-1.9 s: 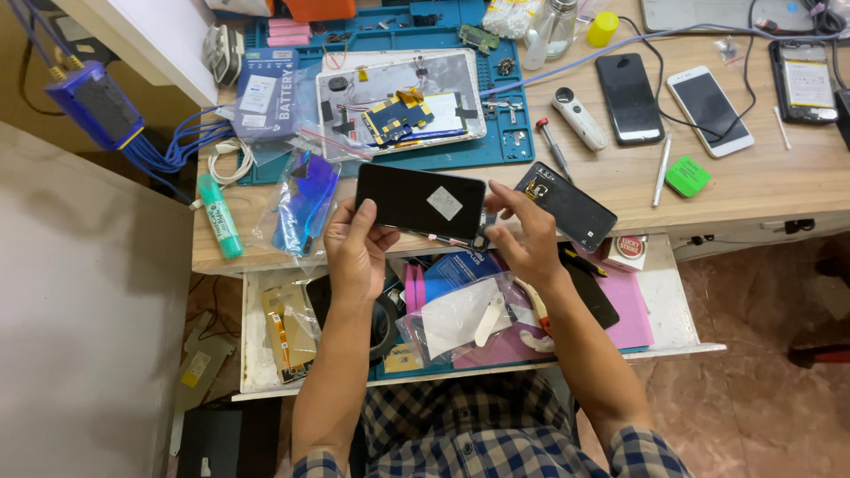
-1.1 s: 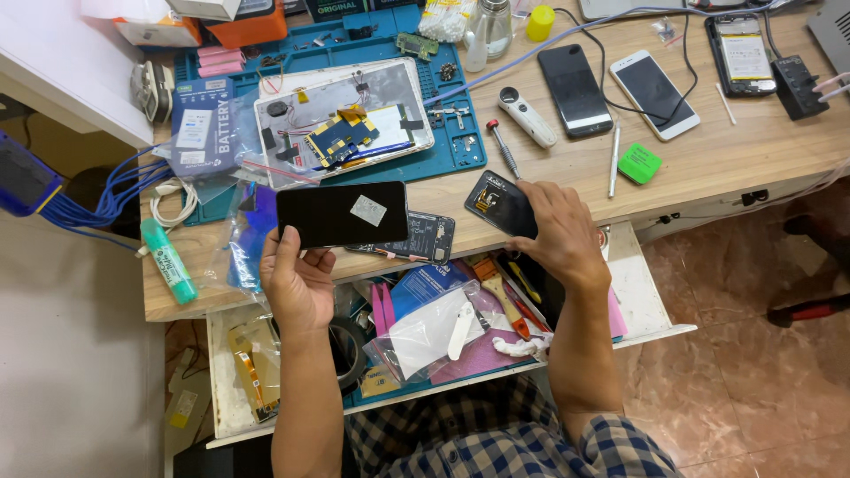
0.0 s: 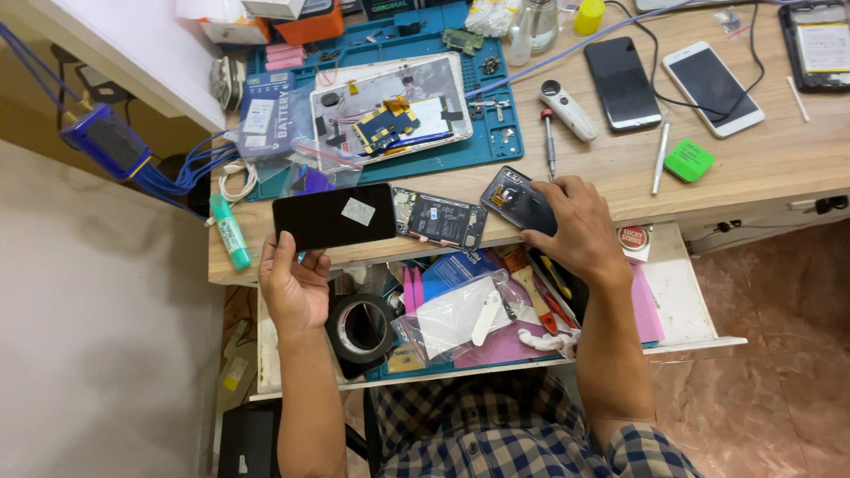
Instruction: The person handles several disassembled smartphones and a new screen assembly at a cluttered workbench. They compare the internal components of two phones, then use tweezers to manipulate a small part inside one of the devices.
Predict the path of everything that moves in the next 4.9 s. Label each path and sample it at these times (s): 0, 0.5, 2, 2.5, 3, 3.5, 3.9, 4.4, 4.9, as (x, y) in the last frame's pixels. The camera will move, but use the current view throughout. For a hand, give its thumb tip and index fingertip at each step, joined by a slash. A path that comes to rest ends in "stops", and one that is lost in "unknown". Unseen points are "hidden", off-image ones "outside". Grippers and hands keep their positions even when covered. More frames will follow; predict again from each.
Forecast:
black screen assembly with white sticker: (335, 216) (363, 278) (373, 264) (377, 257) (381, 240) stops
opened phone with exposed battery: (436, 218) (427, 221) (435, 217) (436, 212) (451, 201) (451, 205) (415, 232) (429, 246) (443, 253)
left hand: (287, 242)/(289, 245) (329, 274)/(334, 275) (342, 277)/(334, 267) (363, 282)/(350, 264) (378, 270)/(364, 248) (381, 282)/(358, 255) (396, 235)/(433, 217) (401, 237)/(451, 223) (420, 251)/(459, 243)
right hand: (528, 244)/(534, 193) (457, 266)/(448, 237) (468, 255)/(456, 236) (466, 236)/(461, 206) (481, 218)/(485, 182) (492, 208)/(503, 171) (438, 268)/(446, 252) (475, 241)/(470, 233) (467, 242)/(461, 235)

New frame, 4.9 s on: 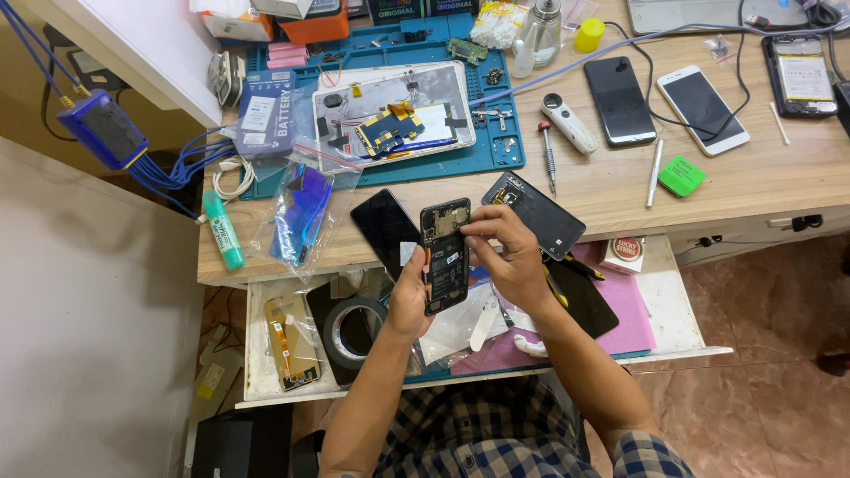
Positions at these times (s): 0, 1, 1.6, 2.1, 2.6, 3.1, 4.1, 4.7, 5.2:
opened phone with exposed battery: (446, 255) (448, 258) (435, 255) (440, 253) (450, 254) (453, 263) (401, 232) (402, 245) (411, 242)
left hand: (419, 254)/(458, 247) (417, 255)/(458, 250) (425, 251)/(448, 240) (402, 251)/(447, 238) (437, 274)/(460, 238) (426, 269)/(444, 253) (382, 244)/(400, 209) (375, 258)/(404, 220) (434, 285)/(410, 219)
right hand: (470, 245)/(464, 238) (466, 254)/(467, 243) (471, 242)/(468, 230) (444, 273)/(445, 262) (453, 275)/(443, 283) (463, 254)/(455, 251) (537, 214)/(530, 205) (647, 245)/(645, 238) (668, 249)/(664, 245)

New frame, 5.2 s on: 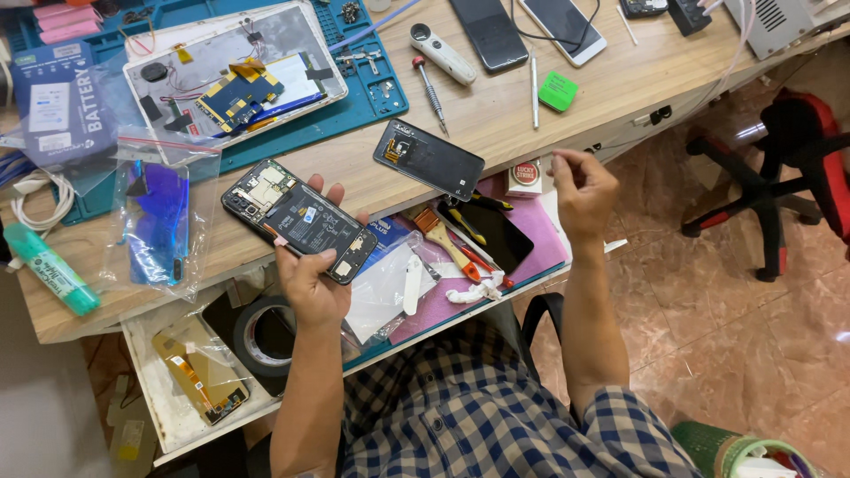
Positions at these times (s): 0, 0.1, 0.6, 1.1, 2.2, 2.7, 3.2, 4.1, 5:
opened phone with exposed battery: (300, 220) (299, 221) (292, 224) (293, 224) (302, 226) (313, 230) (324, 231) stops
thin metal tweezers / pry tool: (469, 238) (469, 238) (469, 238) (466, 246) (478, 233) (468, 247) (456, 236) (486, 223) (474, 232)
left hand: (340, 261)/(291, 195) (335, 265)/(286, 196) (321, 267)/(281, 198) (321, 265)/(286, 197) (325, 270)/(296, 198) (334, 277)/(299, 201) (339, 276)/(320, 205) (344, 267)/(322, 204) (341, 266)/(320, 205)
right hand: (557, 164)/(553, 161) (556, 145)/(553, 141) (521, 183)/(519, 178) (486, 264)/(491, 253) (488, 235)/(517, 194) (465, 245)/(464, 236) (465, 239)/(459, 229) (452, 252)/(456, 238) (461, 241)/(459, 231)

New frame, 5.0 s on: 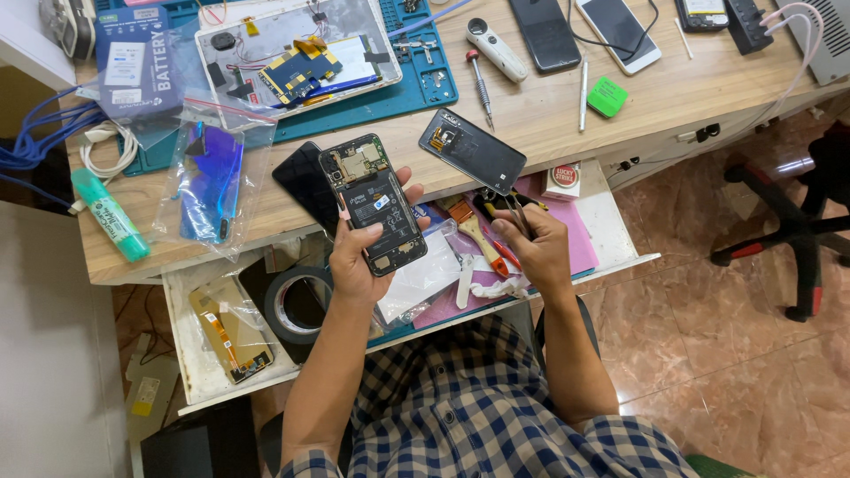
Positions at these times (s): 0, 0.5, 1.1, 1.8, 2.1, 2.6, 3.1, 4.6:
opened phone with exposed battery: (372, 204) (373, 204) (376, 205) (383, 207) (383, 207) (385, 207) (389, 208) (368, 202)
thin metal tweezers / pry tool: (518, 216) (522, 215) (522, 234) (482, 243) (470, 251) (461, 257) (451, 252) (426, 312)
left hand: (384, 237)/(370, 176) (381, 236)/(371, 175) (381, 237)/(374, 179) (380, 251)/(391, 179) (379, 251)/(394, 180) (381, 250)/(398, 184) (387, 251)/(403, 186) (383, 254)/(372, 183)
right hand: (497, 230)/(496, 220) (504, 224)/(500, 220) (522, 233)/(484, 228) (439, 252)/(436, 247) (432, 263)/(428, 257) (424, 272)/(419, 266) (418, 267)/(416, 263) (392, 291)/(393, 286)

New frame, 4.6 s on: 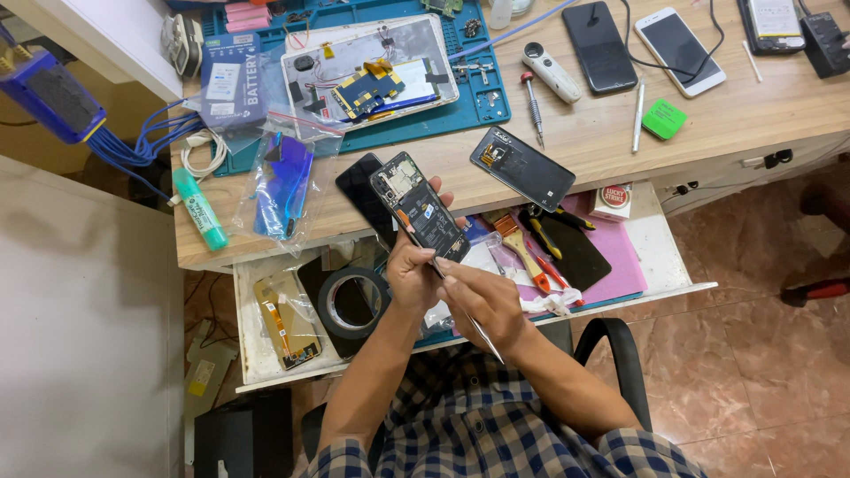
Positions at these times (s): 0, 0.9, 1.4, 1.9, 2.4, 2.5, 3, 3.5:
thin metal tweezers / pry tool: (469, 316) (521, 262) (490, 309) (496, 303) (545, 254) (541, 258) (462, 238) (481, 237)
left hand: (430, 260)/(425, 194) (422, 258)/(444, 196) (422, 254)/(442, 193) (419, 256)/(434, 190) (422, 260)/(433, 187) (424, 260)/(435, 186) (437, 269)/(450, 197) (435, 267)/(452, 193)
right hand: (438, 294)/(440, 289) (483, 269)/(480, 264) (461, 297)/(464, 294) (470, 298)/(476, 288) (525, 245)/(509, 248) (510, 227)/(501, 224) (472, 242)/(469, 234) (469, 237)/(474, 239)

